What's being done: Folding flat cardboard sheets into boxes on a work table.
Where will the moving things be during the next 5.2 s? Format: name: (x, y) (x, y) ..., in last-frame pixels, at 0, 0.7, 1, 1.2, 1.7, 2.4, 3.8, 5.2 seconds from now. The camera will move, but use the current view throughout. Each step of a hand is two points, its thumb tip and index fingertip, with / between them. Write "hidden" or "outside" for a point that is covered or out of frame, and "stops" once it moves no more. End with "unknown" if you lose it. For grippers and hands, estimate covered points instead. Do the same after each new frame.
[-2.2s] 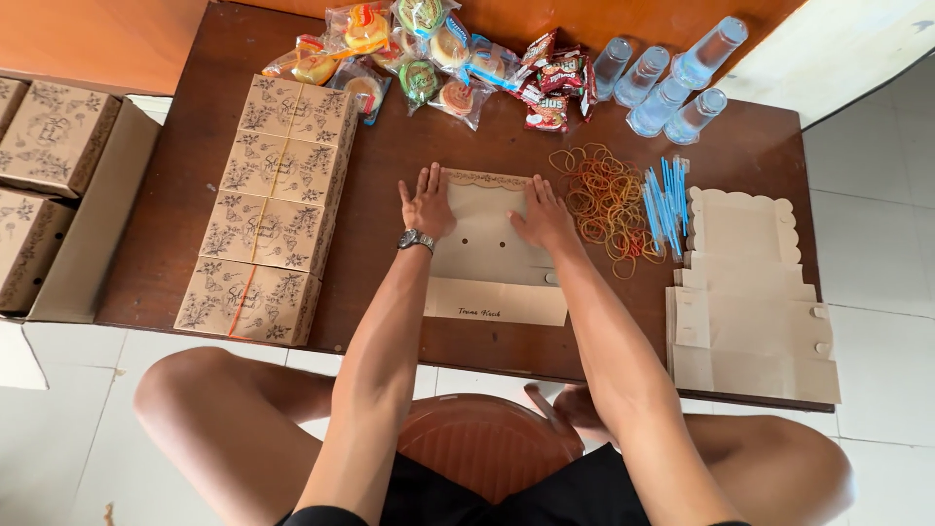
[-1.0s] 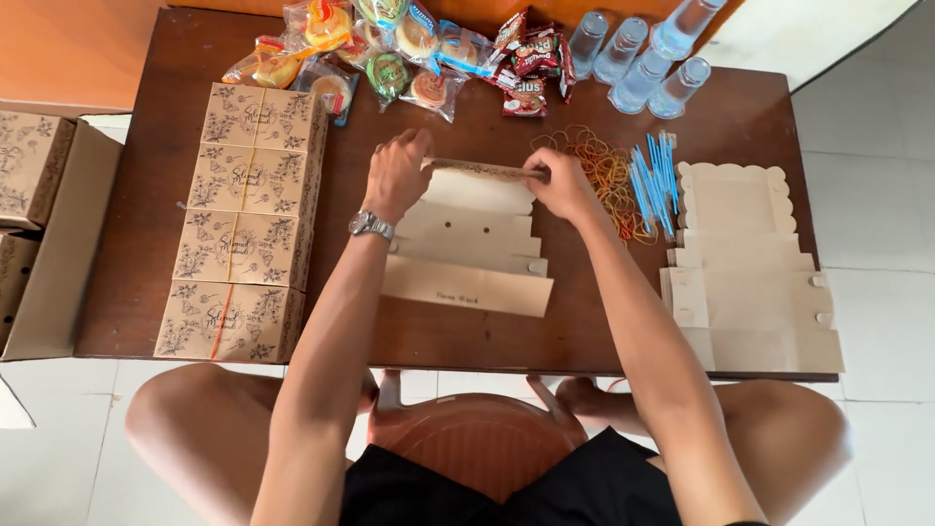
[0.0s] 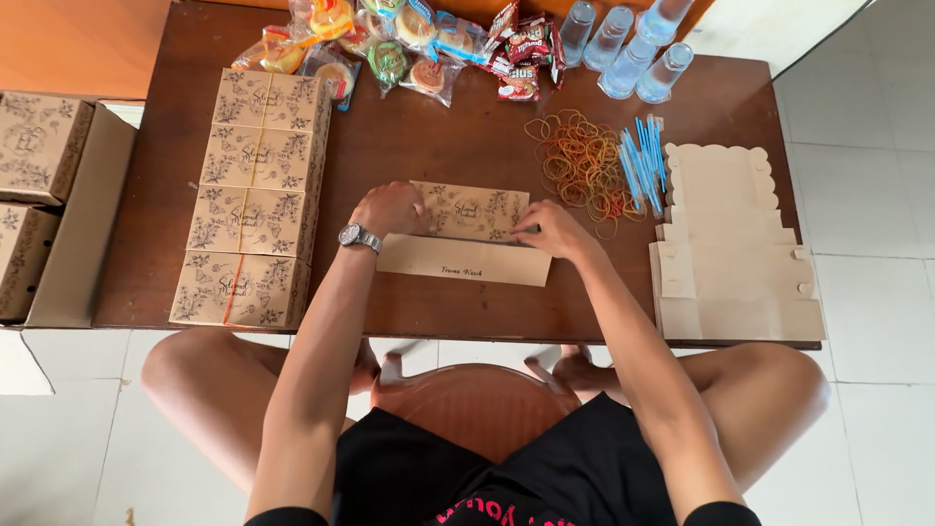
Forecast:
left hand: (423, 221)/(421, 221) (443, 232)/(466, 192) (447, 234)/(466, 193) (443, 230)/(465, 193) (486, 227)/(504, 202) (459, 231)/(472, 200) (402, 223)/(419, 193) (459, 289)/(461, 284)
right hand: (516, 236)/(514, 232) (505, 244)/(474, 195) (507, 247)/(479, 197) (518, 253)/(503, 200) (515, 240)/(510, 202) (512, 241)/(512, 204) (496, 243)/(492, 204) (507, 180)/(495, 175)

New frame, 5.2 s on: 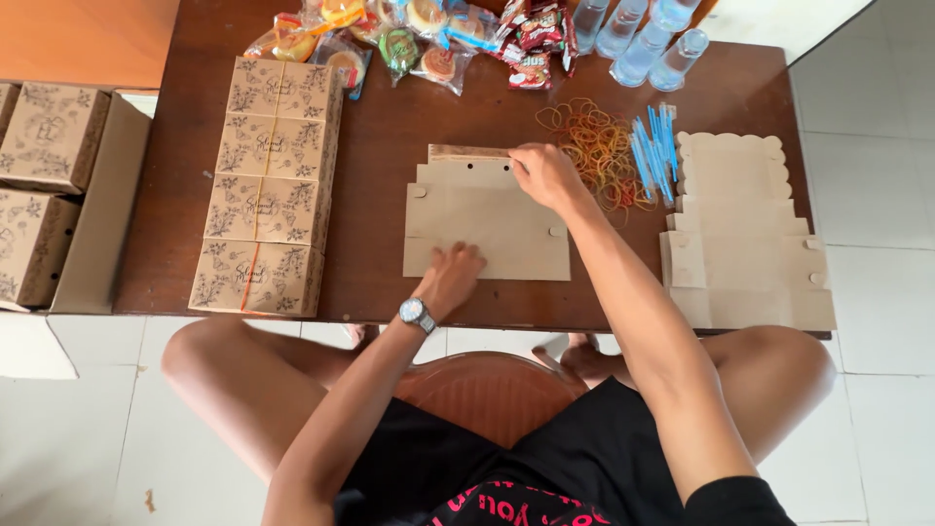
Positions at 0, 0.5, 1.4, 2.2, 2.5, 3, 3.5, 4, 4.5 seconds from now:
brown cardboard box blank with floral print: (486, 213) (490, 213) (493, 218) (472, 235) stops
left hand: (469, 274)/(471, 270) (486, 281)/(493, 249) (493, 281)/(493, 272) (470, 252)/(461, 213) (476, 254)/(466, 216) (478, 250)/(461, 213) (517, 230)/(515, 200) (485, 219)/(472, 190) (428, 223)/(411, 193)
right hand: (517, 166)/(506, 161) (527, 215)/(518, 199) (513, 263)/(508, 246) (447, 247)/(454, 213) (432, 231)/(444, 195) (506, 226)/(529, 193) stops

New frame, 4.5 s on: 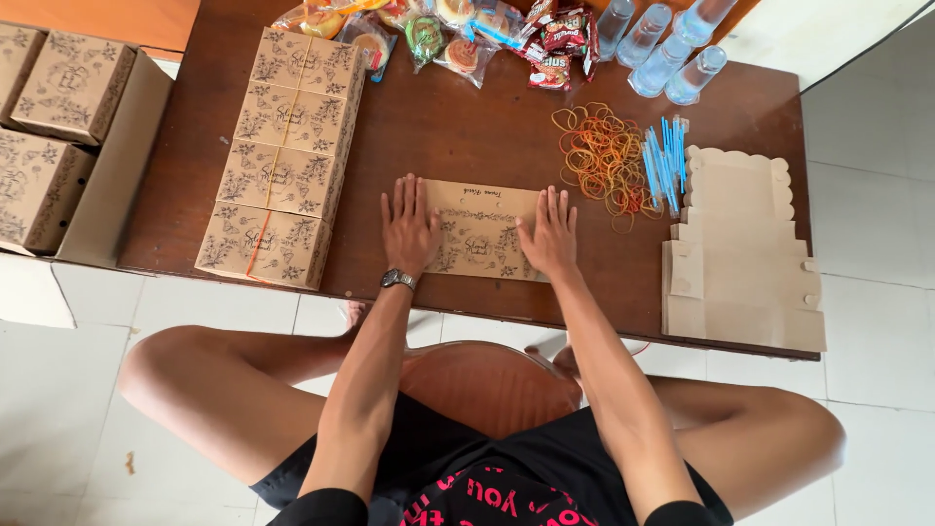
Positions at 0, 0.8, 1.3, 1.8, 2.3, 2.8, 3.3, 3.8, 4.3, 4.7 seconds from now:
brown cardboard box blank with floral print: (478, 229) (478, 231) (477, 230) (476, 229) (476, 230) (477, 234) (480, 225) (490, 197) (483, 190) (481, 188)
left hand: (435, 210)/(421, 178) (437, 210)/(422, 179) (436, 210)/(421, 177) (435, 211)/(421, 177) (436, 211)/(422, 187) (432, 307)/(432, 233) (429, 259)/(436, 227) (456, 193)/(423, 120) (477, 280)/(484, 236) (475, 279)/(482, 237)
right hand: (515, 221)/(542, 192) (444, 223)/(467, 193) (506, 225)/(534, 196) (530, 240)/(561, 225) (525, 247)/(539, 236) (522, 266)/(541, 237) (537, 263)/(547, 241) (538, 268)/(544, 247) (533, 269)/(543, 244) (552, 262)/(571, 248)

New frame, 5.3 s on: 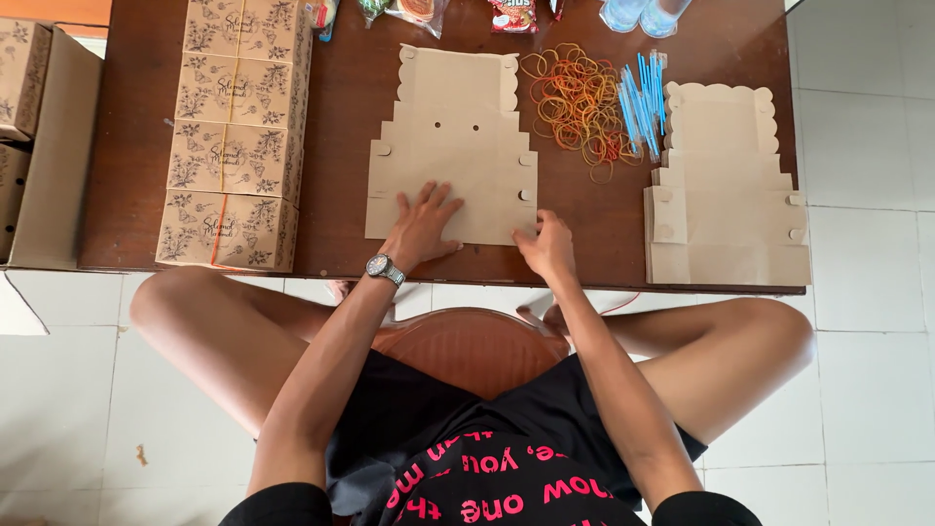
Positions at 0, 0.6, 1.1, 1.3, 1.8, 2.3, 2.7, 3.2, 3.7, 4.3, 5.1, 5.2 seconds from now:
left hand: (456, 246)/(460, 203) (455, 247)/(459, 203) (456, 246)/(460, 203) (454, 245)/(459, 205) (463, 237)/(468, 207) (476, 245)/(492, 216) (483, 242)/(484, 210) (481, 241)/(484, 208) (474, 245)/(483, 224) (476, 246)/(483, 215) (479, 244)/(486, 204) (478, 246)/(483, 202)
right hand: (516, 231)/(542, 214) (509, 229)/(537, 217) (507, 208)/(503, 207) (484, 230)/(484, 223) (489, 236)/(491, 223) (491, 234)/(500, 210) (490, 233)/(498, 211) (493, 257)/(497, 246) (539, 217)/(552, 210) (523, 205)/(537, 206) (497, 221)/(491, 208) (497, 217)/(495, 193)

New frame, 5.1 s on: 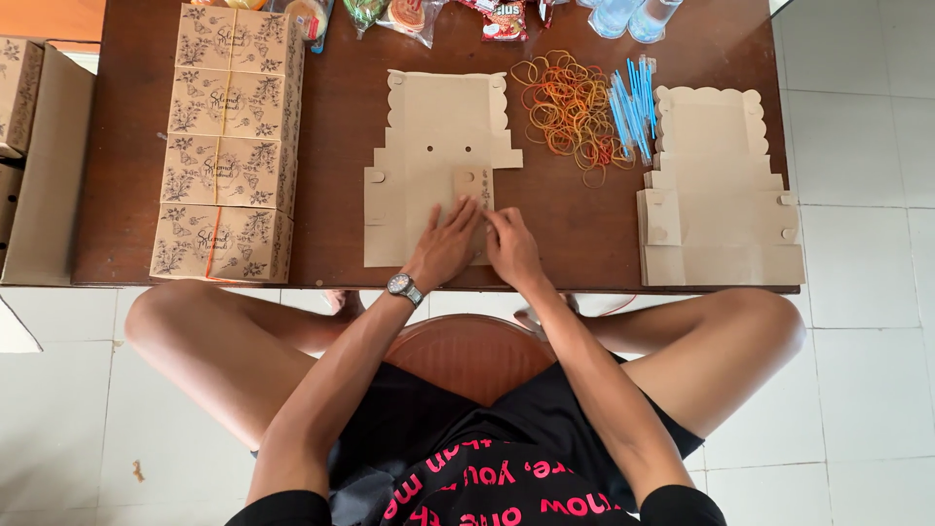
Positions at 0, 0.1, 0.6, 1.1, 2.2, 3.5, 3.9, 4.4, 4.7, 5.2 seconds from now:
left hand: (474, 251)/(480, 211) (473, 253)/(477, 210) (473, 253)/(475, 209) (473, 250)/(474, 210) (476, 251)/(476, 209) (443, 237)/(444, 205) (338, 222)/(339, 203) (368, 229)/(352, 205) (365, 227)/(349, 205) (415, 262)/(374, 229)
right hand: (491, 228)/(485, 215) (491, 224)/(489, 201) (481, 194)/(488, 170) (487, 216)/(488, 198) (494, 293)/(494, 270) (451, 212)/(461, 184) stops

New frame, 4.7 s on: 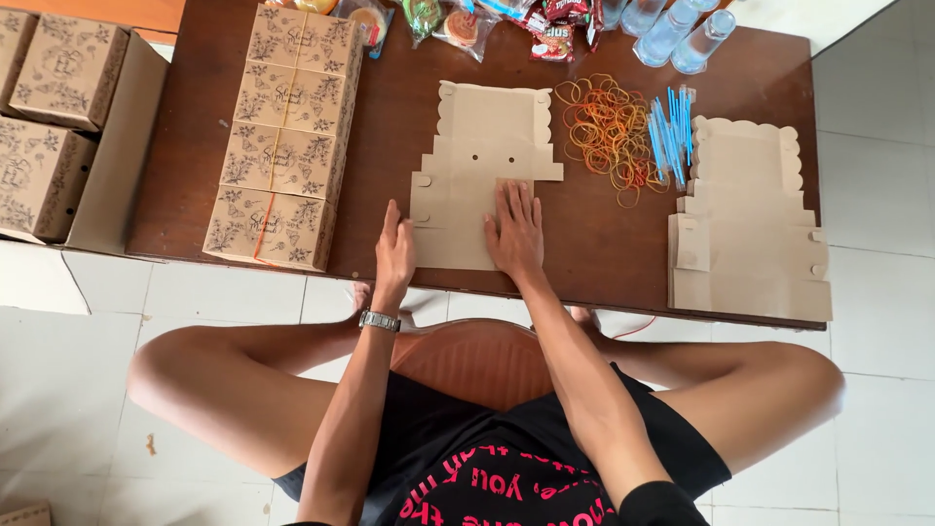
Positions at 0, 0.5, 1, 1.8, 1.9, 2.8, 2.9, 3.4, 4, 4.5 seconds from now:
left hand: (405, 220)/(390, 199) (447, 259)/(410, 225) (469, 269)/(441, 220) (489, 291)/(485, 255) (482, 289)/(472, 256) (479, 269)/(460, 235) (482, 271)/(459, 238) (484, 290)/(459, 257) (496, 287)/(464, 250) (488, 263)/(465, 231)
right hand: (486, 217)/(498, 188) (484, 217)/(497, 187) (485, 215)/(495, 187) (469, 229)/(495, 191) stops

